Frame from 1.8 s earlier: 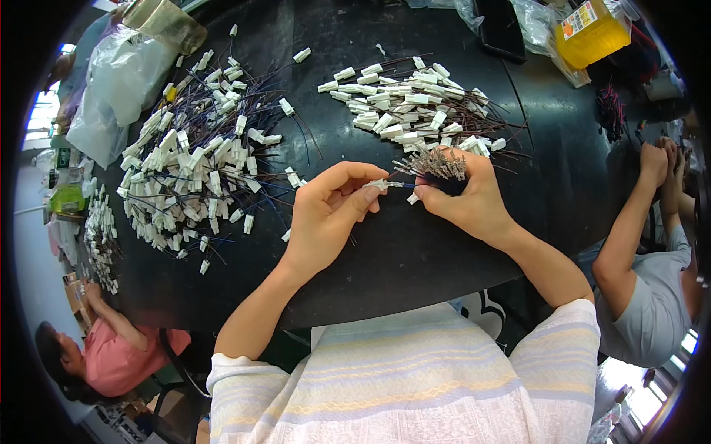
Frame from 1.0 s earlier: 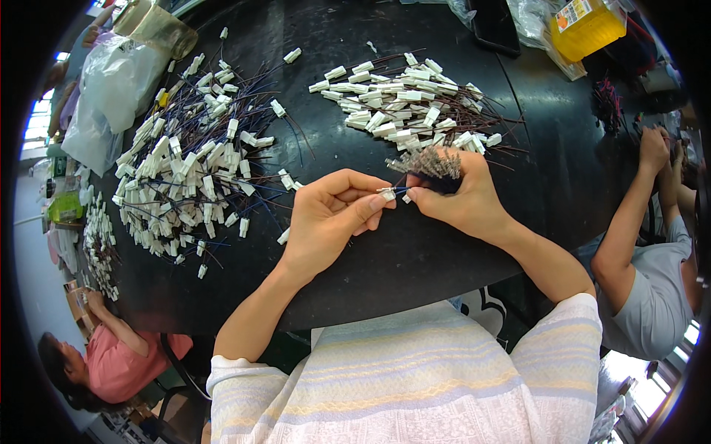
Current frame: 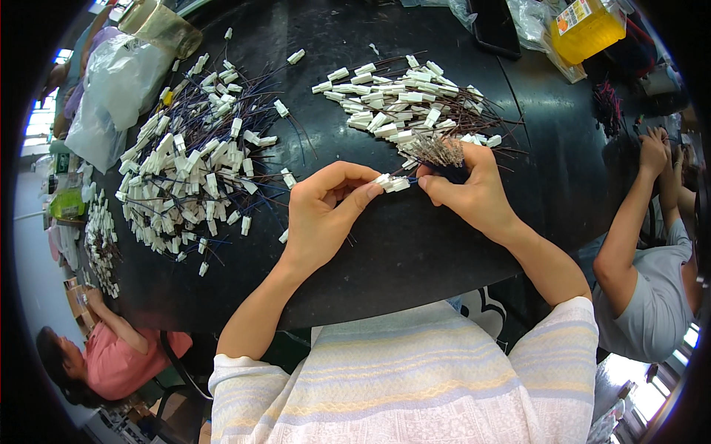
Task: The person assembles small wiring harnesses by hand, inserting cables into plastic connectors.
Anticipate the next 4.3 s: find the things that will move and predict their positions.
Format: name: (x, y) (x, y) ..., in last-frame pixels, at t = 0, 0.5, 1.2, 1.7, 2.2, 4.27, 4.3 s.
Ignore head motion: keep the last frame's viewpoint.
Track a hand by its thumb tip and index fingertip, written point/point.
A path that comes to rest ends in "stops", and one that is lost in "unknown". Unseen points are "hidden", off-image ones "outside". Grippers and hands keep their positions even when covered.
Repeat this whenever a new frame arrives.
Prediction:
bundle of blue wires with metal terminals: (438, 157) (431, 164) (459, 138) (465, 126) (443, 165) (441, 155) (439, 156)
white connector with brown wires: (398, 185) (394, 195) (348, 175) hidden hidden hidden hidden
white connector with brown wires: (382, 180) (388, 187) (348, 171) hidden hidden hidden hidden
white connector with brown wires: hidden hidden hidden hidden (371, 182) (393, 178) (391, 182)
left hand: (378, 187)/(378, 177) (376, 196)/(377, 184) (348, 177)/(348, 159) (408, 172)/(411, 159) (365, 192)/(363, 180) (368, 179)/(367, 165) (367, 182)/(366, 168)
right hand: (427, 179)/(422, 170) (415, 189)/(412, 174) (427, 155)/(420, 161) (443, 144)/(442, 148) (413, 182)/(416, 173) (421, 177)/(419, 172) (419, 178)/(417, 172)

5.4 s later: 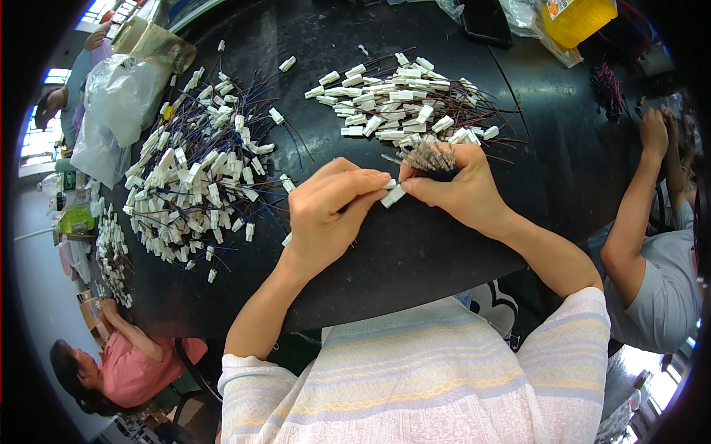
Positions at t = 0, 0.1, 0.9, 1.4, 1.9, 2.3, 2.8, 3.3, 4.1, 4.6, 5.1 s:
bundle of blue wires with metal terminals: (430, 160) (429, 165) (428, 150) (429, 153) (436, 144) (432, 145) (424, 148) (419, 152) (417, 152) (419, 156) (427, 147)
white connector with brown wires: (389, 184) (392, 186) (382, 176) (385, 181) (389, 179) (381, 172) (378, 178) (379, 181) (374, 187) (374, 200) (378, 197)
white connector with brown wires: hidden hidden (364, 163) (371, 168) (388, 171) (379, 165) (376, 172) (378, 176) (377, 180) (376, 188) (375, 186)
white connector with brown wires: hidden hidden hidden hidden hidden (353, 130) (346, 144) (373, 171) (378, 176) (379, 182) (378, 182)
white connector with brown wires: hidden hidden hidden hidden hidden hidden (343, 127) (343, 127) (352, 135) (372, 160) (387, 172)
left hand: (378, 189)/(383, 177) (377, 190)/(386, 179) (356, 171)/(353, 162) (360, 173)/(362, 164) (373, 176)/(383, 165) (351, 136)/(352, 122) (340, 147)/(341, 135) (362, 176)/(368, 164) (342, 140)/(339, 124) (361, 171)/(359, 159) (368, 182)/(380, 168)
right hand: (408, 184)/(408, 179) (412, 186)/(412, 181) (408, 170)/(407, 158) (409, 173)/(410, 164) (408, 177)/(409, 166) (406, 164)/(408, 162) (404, 174)/(407, 169) (403, 178)/(402, 170) (406, 173)/(403, 172) (405, 176)/(402, 177) (409, 168)/(408, 169)

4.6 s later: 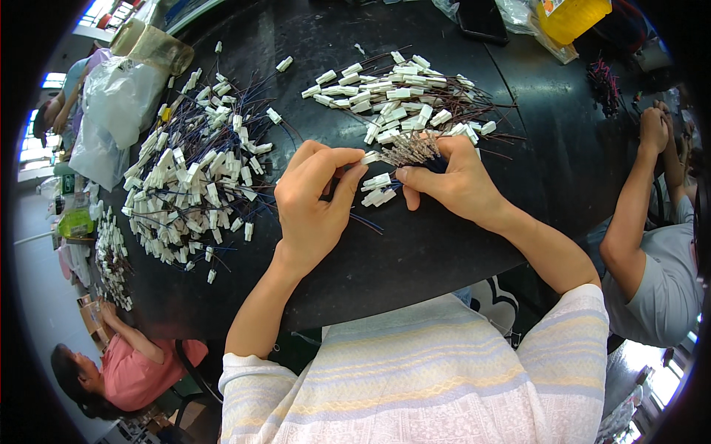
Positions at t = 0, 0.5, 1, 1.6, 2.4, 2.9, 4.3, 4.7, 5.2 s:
white connector with brown wires: (384, 198) (387, 193) (386, 193) (390, 205) (396, 208) (387, 203) stops
white connector with brown wires: (373, 198) (377, 194) (372, 195) (378, 210) (383, 216) (374, 209) hidden hidden hidden
white connector with brown wires: (374, 185) (374, 184) (373, 182) (375, 196) (381, 201) (374, 195) hidden hidden hidden
white connector with brown wires: (378, 180) (377, 179) (376, 179) (377, 192) (382, 195) (376, 188) hidden hidden hidden
white connector with brown wires: (370, 158) (386, 169) (380, 166) (380, 180) hidden hidden hidden hidden hidden
white connector with brown wires: hidden hidden hidden (360, 158) (382, 177) (373, 175) hidden hidden hidden
white connector with brown wires: hidden hidden hidden hidden hidden (319, 117) (374, 176) (377, 168) (374, 176)
white connector with brown wires: hidden hidden hidden hidden hidden hidden hidden (328, 111) (361, 168)
left hand: (360, 169)/(357, 157) (367, 179)/(379, 165) (361, 143)/(362, 120) (357, 165)/(359, 154) (368, 184)/(375, 168) (313, 121)/(314, 109) (348, 145)/(351, 130) (327, 116)/(326, 105) (353, 167)/(364, 157)

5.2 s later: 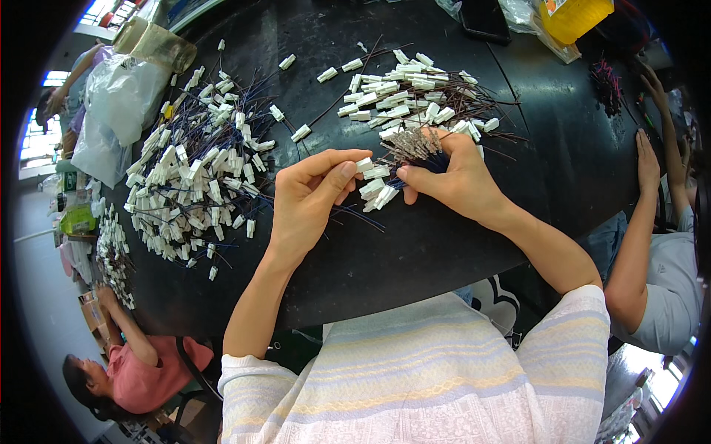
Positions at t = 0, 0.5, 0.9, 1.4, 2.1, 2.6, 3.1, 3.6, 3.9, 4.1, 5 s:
bundle of blue wires with metal terminals: (419, 149) (422, 149) (419, 158) (423, 156) (417, 159) (420, 151) (419, 170) (422, 149) (414, 149) (414, 153) (419, 157)
white connector with brown wires: (363, 165) (373, 171) (383, 180) (389, 179) (378, 186) hidden hidden hidden hidden hidden hidden
white connector with brown wires: (301, 133) (301, 133) (301, 133) (301, 133) (364, 166) (375, 175) (386, 184) (376, 170) (374, 170) (375, 174) hidden
white connector with brown wires: (327, 74) (327, 74) (327, 74) (327, 74) (327, 74) (327, 74) (327, 74) (318, 83) (356, 164) (361, 167) (383, 174)
left hand: (355, 165)/(367, 154) (364, 178)/(374, 162) (370, 186)/(379, 171) (380, 187)/(385, 175) (362, 175)/(361, 160) (366, 184)/(370, 168) (378, 189)/(381, 174) (316, 85)/(313, 77) (349, 172)/(350, 158) (353, 178)/(357, 163) (363, 182)/(375, 163)
right hand: (403, 172)/(404, 166) (405, 172)/(405, 165) (403, 178)/(403, 174) (400, 178)/(405, 179) (401, 177)/(398, 181) (406, 173)/(403, 173) (402, 187)/(404, 184) (399, 172)/(397, 166) (400, 170)/(399, 168) (399, 173)/(399, 169) (402, 179)/(402, 175)

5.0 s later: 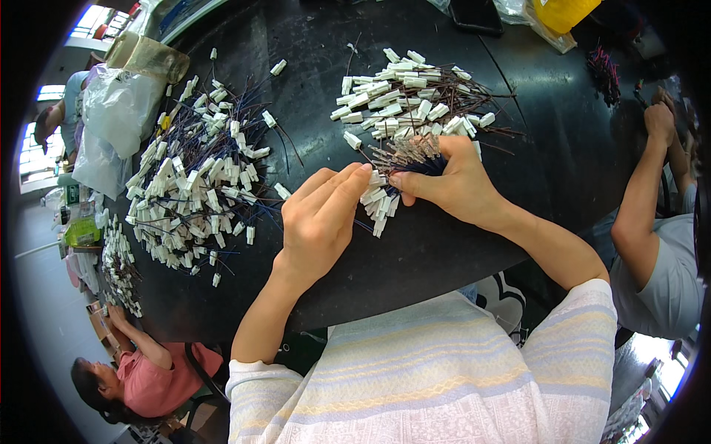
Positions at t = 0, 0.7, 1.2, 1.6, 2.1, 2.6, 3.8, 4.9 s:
bundle of blue wires with metal terminals: (412, 157) (421, 154) (425, 153) (441, 121) (426, 132) (427, 136) (417, 160) (418, 166)
bunch of wired white connectors: (380, 202) (353, 188) (349, 196) (325, 226) (123, 189) hidden hidden hidden
white connector with brown wires: hidden hidden hidden hidden hidden (347, 120) (356, 182) (368, 189)
left hand: (357, 185)/(367, 165) (376, 186)/(368, 162) (374, 190)/(363, 170) (342, 224)/(341, 210) (125, 187)/(105, 159) (348, 135)/(341, 121) (339, 175)/(344, 180) (360, 189)/(360, 191)
right hand: (396, 180)/(396, 175) (391, 165)/(382, 168) (390, 171)/(379, 168) (408, 136)/(391, 143) (412, 144)/(406, 145) (401, 152)/(396, 153) (393, 190)/(398, 185) (390, 192)/(392, 188)

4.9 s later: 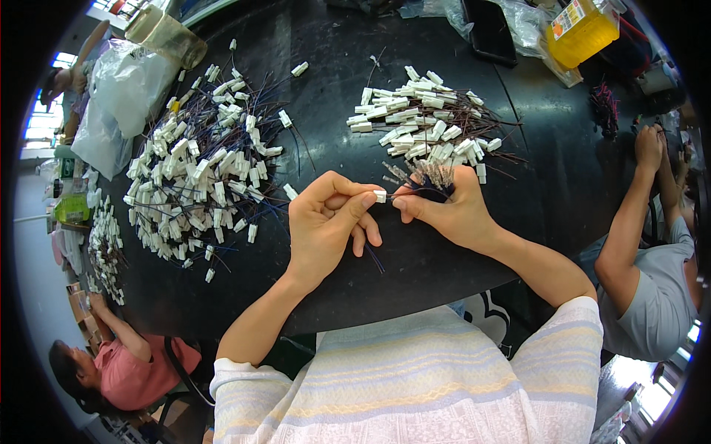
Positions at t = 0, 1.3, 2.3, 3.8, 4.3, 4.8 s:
bundle of blue wires with metal terminals: (428, 180) (417, 166) (438, 165) (428, 153) (431, 153) (433, 149)
white connector with brown wires: hidden (368, 104) (363, 175) (380, 172) (380, 176) (383, 188)
white connector with brown wires: hidden hidden (366, 150) (366, 161) (366, 167) (383, 174)
left hand: (372, 196)/(371, 198) (363, 109)/(361, 93) (362, 174)/(366, 165) (361, 168)/(363, 155) (355, 172)/(360, 161) (374, 180)/(384, 165)
right hand: (399, 202)/(401, 199) (392, 170)/(386, 188) (406, 183)/(411, 179) (407, 173)/(409, 170) stops

